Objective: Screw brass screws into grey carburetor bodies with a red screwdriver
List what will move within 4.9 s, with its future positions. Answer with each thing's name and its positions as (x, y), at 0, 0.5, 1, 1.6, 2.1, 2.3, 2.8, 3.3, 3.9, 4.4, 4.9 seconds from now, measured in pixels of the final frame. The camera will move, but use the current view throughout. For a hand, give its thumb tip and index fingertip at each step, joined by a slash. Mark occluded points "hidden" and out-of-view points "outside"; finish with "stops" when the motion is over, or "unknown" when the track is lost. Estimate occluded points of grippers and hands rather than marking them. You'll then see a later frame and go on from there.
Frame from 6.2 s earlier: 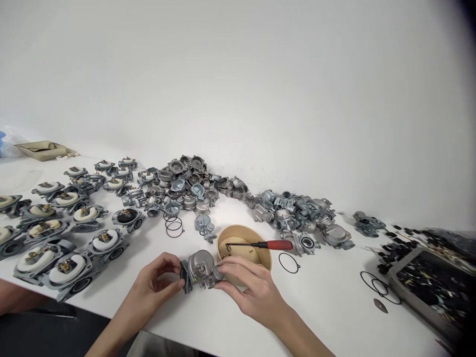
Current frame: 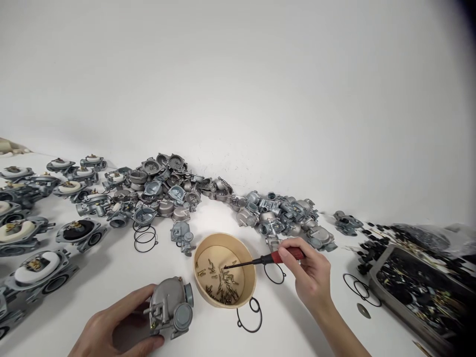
grey carburetor body: hidden hidden (170, 306) (166, 302) (172, 300) (172, 302) (171, 318) (166, 311) (169, 311) stops
red-handled screwdriver: (271, 258) (274, 255) (274, 255) (265, 248) (264, 255) (239, 287) (254, 286) (242, 295) (241, 290) stops
right hand: (281, 245)/(279, 253) (285, 241)/(283, 249) (284, 241)/(283, 247) (278, 237)/(275, 244) (294, 243)/(277, 244) (268, 264)/(246, 283) (262, 288)/(264, 284) (250, 298)/(251, 296) (247, 289)/(249, 286) (245, 291)/(247, 287) (244, 293)/(242, 290)

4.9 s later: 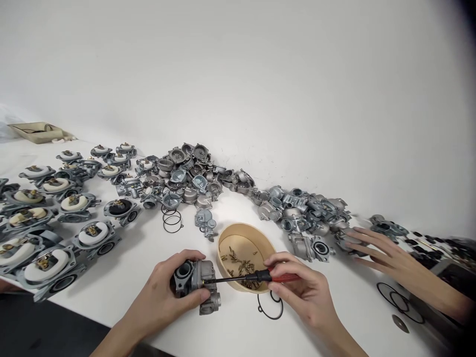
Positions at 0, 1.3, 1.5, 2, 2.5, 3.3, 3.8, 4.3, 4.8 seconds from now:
left hand: (202, 287)/(200, 259) (202, 288)/(202, 270) (201, 285)/(201, 266) stops
right hand: (270, 280)/(269, 277) (272, 280)/(265, 282) (273, 288)/(269, 287) (288, 269)/(274, 270) (286, 276)/(274, 274) (280, 279)/(271, 273) (280, 284)/(273, 274) (281, 278)/(272, 277) (283, 275)/(272, 275)

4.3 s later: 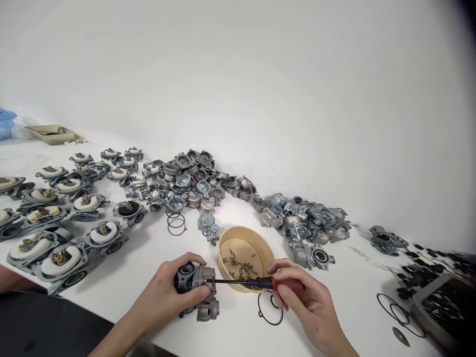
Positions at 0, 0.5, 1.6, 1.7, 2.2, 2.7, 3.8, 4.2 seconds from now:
red-handled screwdriver: (266, 283) (268, 285) (268, 281) (268, 286) (267, 280) (267, 280) (237, 261) (232, 266)
right hand: (281, 282)/(273, 280) (284, 279)/(273, 279) (280, 283)/(274, 281) (284, 279)/(274, 281) (276, 284)/(274, 280) (279, 276)/(273, 277) (216, 277)/(207, 280) (214, 277)/(203, 278)

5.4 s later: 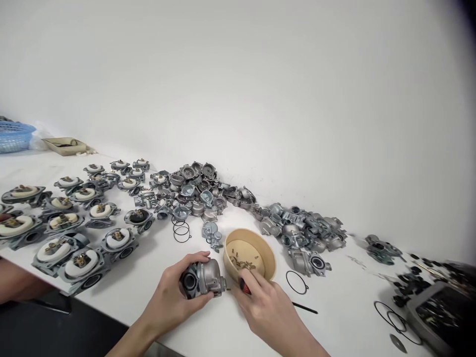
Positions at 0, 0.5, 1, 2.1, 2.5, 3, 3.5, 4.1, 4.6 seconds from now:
grey carburetor body: (202, 279) (204, 277) (209, 284) (209, 291) stops
red-handled screwdriver: (257, 291) (258, 281) (307, 266) (268, 270) (267, 269) (267, 270) (268, 273) (271, 279) (268, 278)
tan bowl of brass screws: (250, 256) (252, 245) stops
left hand: (207, 290)/(209, 261) (208, 282)/(204, 260) (210, 298)/(211, 267) (209, 303)/(216, 276) (209, 303)/(215, 274) (209, 302)/(215, 273) (209, 302)/(214, 272) (207, 301)/(217, 273) (208, 302)/(213, 268)
right hand: (250, 290)/(237, 290) (248, 284)/(232, 272) (298, 265)/(298, 254) (282, 266)/(277, 265) (280, 265)/(275, 265) (280, 265)/(274, 263) (282, 271)/(274, 268) (286, 274)/(275, 267) (282, 279)/(276, 278)

